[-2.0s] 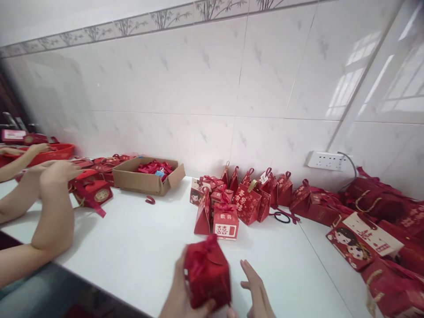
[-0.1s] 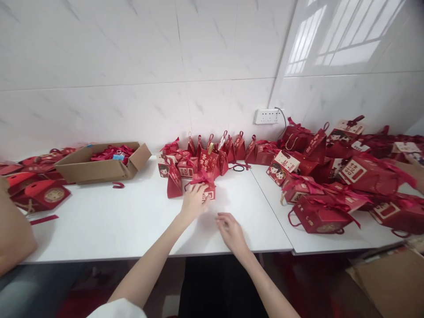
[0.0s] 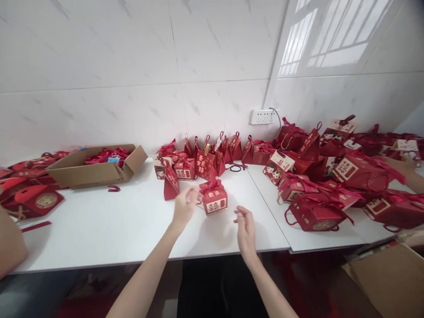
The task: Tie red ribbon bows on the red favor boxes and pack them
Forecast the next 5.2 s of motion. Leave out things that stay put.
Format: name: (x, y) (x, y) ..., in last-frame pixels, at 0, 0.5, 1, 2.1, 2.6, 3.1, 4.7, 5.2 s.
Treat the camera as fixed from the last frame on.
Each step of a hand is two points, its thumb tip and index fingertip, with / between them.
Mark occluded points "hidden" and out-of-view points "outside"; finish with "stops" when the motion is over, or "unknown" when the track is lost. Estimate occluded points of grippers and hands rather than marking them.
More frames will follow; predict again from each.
red house-shaped favor box with bow and cord handles: (214, 198) (233, 211) (232, 221) (230, 226) (228, 223) (231, 224) hidden hidden
left hand: (195, 188)/(199, 188) (204, 198)/(211, 202) (221, 211)/(218, 203) (212, 218)/(212, 231) (219, 216)/(214, 214) (217, 214)/(214, 217) (339, 273)/(352, 272) outside
right hand: (239, 212)/(234, 207) (242, 218)/(258, 205) (242, 213)/(240, 205) (242, 210)/(249, 222) (230, 237)/(230, 219) (240, 263)/(234, 252) unknown

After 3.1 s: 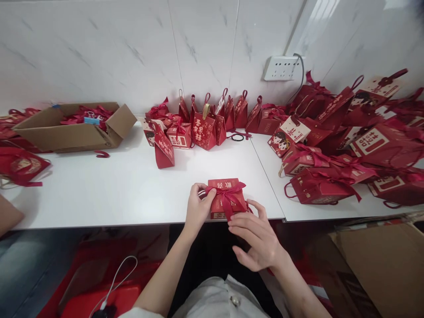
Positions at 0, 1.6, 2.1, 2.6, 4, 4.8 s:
red house-shaped favor box with bow and cord handles: (227, 199) hidden hidden hidden outside hidden
left hand: (212, 187)/(208, 190) (330, 246)/(344, 246) outside outside (293, 246)/(296, 240) (166, 139)/(166, 133)

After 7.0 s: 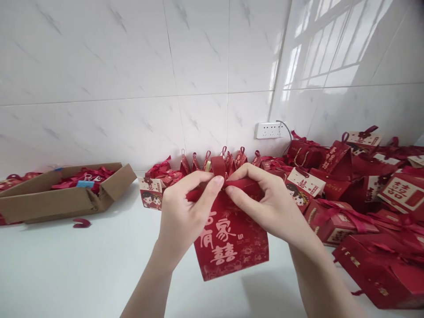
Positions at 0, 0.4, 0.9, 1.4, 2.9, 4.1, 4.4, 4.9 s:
red floral triangular favor box with red loop strap: (229, 230) (230, 233) (228, 235) (234, 254) (194, 276) (235, 259) (230, 251) (264, 274)
left hand: (219, 178)/(221, 188) (219, 181)/(221, 192) (220, 187)/(222, 204) (220, 195)/(233, 192) (231, 221)/(216, 217) (218, 179)/(207, 186) (205, 172)/(205, 193) (228, 192)/(226, 171)
right hand: (230, 187)/(229, 191) (232, 189)/(234, 196) (235, 196)/(237, 202) (234, 194)/(236, 202) (230, 208)/(216, 203) (229, 203)/(226, 193) (228, 191)/(221, 185) (219, 196)/(210, 187)

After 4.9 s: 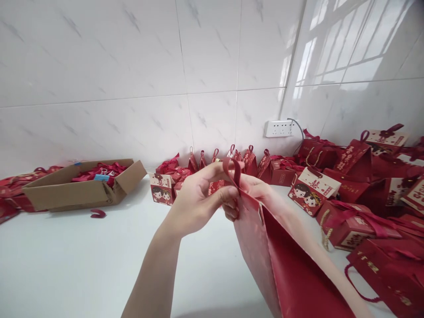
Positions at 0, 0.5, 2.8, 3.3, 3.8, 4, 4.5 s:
red floral triangular favor box with red loop strap: (282, 261) (229, 217) (227, 181) (223, 181) (228, 179) (230, 178) (239, 185)
left hand: (241, 185)/(238, 166) (215, 161)/(211, 159) (226, 172)/(210, 153) (213, 162)/(208, 155) (224, 176)/(210, 145) (217, 170)/(211, 145) (217, 161)/(221, 159)
right hand: (230, 190)/(221, 181) (242, 190)/(236, 191) unknown

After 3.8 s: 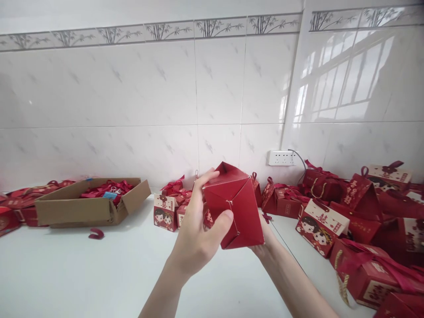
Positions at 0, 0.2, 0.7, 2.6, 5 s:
red floral triangular favor box with red loop strap: (234, 208) (236, 207) (244, 214) (289, 245) hidden
left hand: (231, 205)/(219, 175) (226, 200)/(220, 175) (225, 191)/(228, 188) (269, 268)/(266, 219) unknown
right hand: (234, 193)/(229, 200) (239, 188)/(231, 197) (260, 193)/(248, 183) (327, 229)/(306, 225) unknown

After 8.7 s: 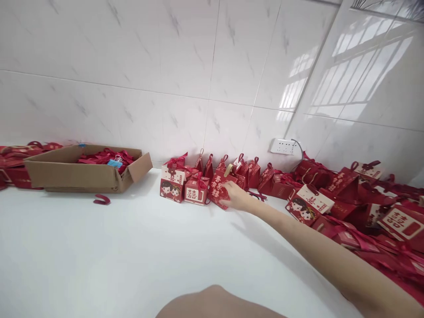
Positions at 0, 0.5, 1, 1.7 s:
red house-shaped favor box with bow and cord handles: (197, 190) (194, 193) (239, 204) (303, 232)
right hand: (222, 202)/(220, 189) (197, 198)/(200, 174) (247, 219)/(239, 171) (330, 243)/(321, 173)

